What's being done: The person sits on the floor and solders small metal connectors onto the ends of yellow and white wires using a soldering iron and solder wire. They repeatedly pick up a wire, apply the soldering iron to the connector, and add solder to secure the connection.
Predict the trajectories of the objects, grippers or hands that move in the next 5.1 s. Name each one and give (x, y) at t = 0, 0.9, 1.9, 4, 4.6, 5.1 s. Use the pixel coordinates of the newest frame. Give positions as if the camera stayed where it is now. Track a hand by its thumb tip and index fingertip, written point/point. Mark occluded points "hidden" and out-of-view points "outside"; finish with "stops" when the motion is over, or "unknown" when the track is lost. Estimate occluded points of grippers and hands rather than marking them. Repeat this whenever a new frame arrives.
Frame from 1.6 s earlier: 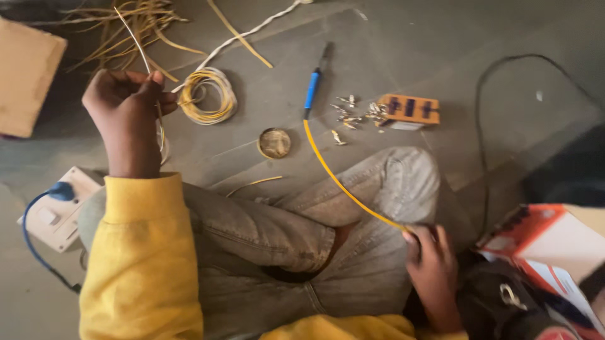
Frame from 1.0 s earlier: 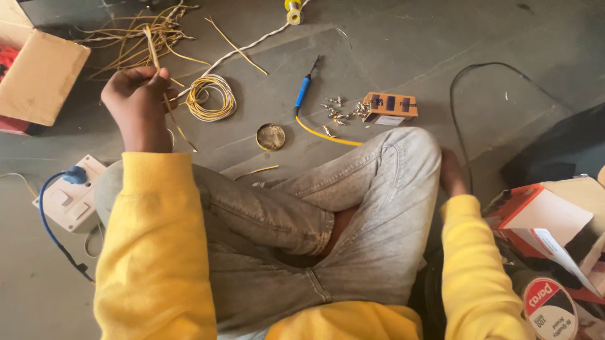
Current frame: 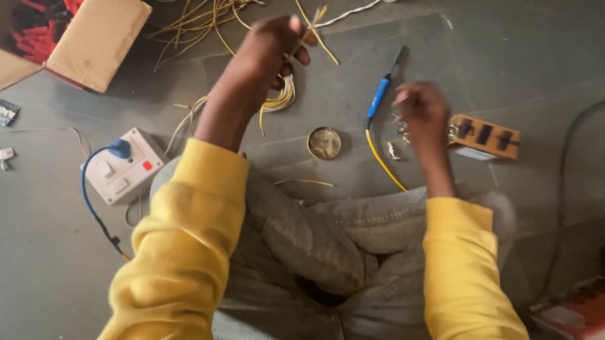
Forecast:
round flux tin: (324, 144) (318, 136) (330, 85) (325, 123) stops
short yellow and white wire pair: (302, 40) (329, 31) (313, 73) hidden hidden (324, 75)
left hand: (298, 35)/(307, 44) (327, 38)/(327, 34) (325, 52)/(313, 58) unknown
right hand: (401, 93)/(401, 89) (327, 163)/(324, 121) (322, 116)/(347, 82) (389, 181)/(397, 176) (500, 87)/(501, 91) (397, 116)/(399, 101)

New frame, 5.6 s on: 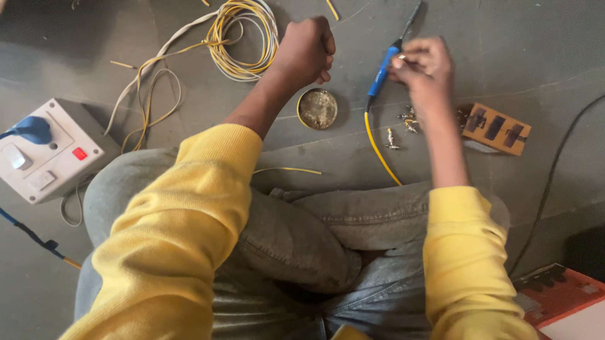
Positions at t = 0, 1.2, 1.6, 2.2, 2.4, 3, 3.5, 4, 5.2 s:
small metal connector: (402, 58) (346, 74) (347, 72) (343, 72) (344, 73) stops
left hand: (325, 51)/(327, 50) (331, 72)/(330, 72) (332, 72)/(331, 75) (327, 69)/(329, 74) (329, 73)/(325, 82) (331, 69)/(332, 73) (331, 67)/(329, 74) (332, 67)/(331, 74) (331, 74)/(331, 74)
right hand: (395, 65)/(405, 55) (357, 76)/(358, 68) (364, 67)/(365, 60) (389, 87)/(383, 68) (359, 72)/(356, 62) (356, 78)/(357, 66) (354, 80)/(354, 65) stops

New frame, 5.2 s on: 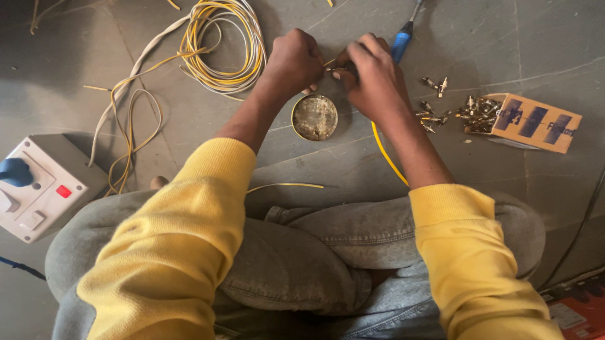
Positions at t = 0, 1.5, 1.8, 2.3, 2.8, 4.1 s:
blue soldering iron with yellow cord: (401, 44) (441, 6) outside outside outside (370, 28)
short yellow and white wire pair: (327, 63) hidden hidden hidden hidden (322, 46)
small metal connector: (335, 69) (317, 35) (315, 35) (313, 34) hidden (329, 54)
left hand: (318, 67)/(318, 67) (312, 37)/(310, 45) (309, 34)/(306, 37) (290, 12)/(286, 13) (310, 23)/(300, 20) (311, 28)/(313, 33)
right hand: (338, 74)/(343, 62) (439, 57)/(437, 23) outside outside outside (344, 59)/(336, 49)

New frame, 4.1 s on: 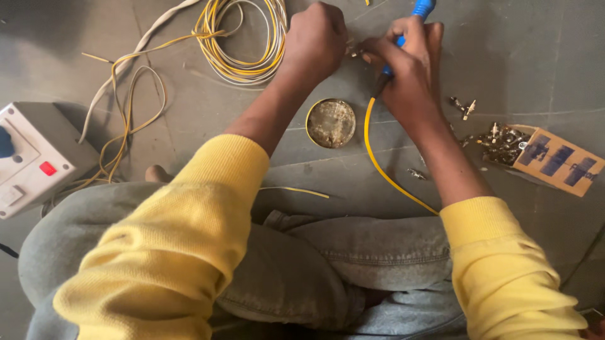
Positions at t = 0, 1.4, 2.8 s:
blue soldering iron with yellow cord: (408, 30) (390, 57) (453, 45)
short yellow and white wire pair: (348, 43) (354, 50) (364, 42)
small metal connector: (356, 53) (360, 56) (372, 48)
left hand: (339, 23)/(341, 29) (340, 33)/(338, 36) (350, 40)/(347, 42)
right hand: (373, 61)/(366, 48) (370, 67)/(369, 52) (457, 38)/(459, 49)

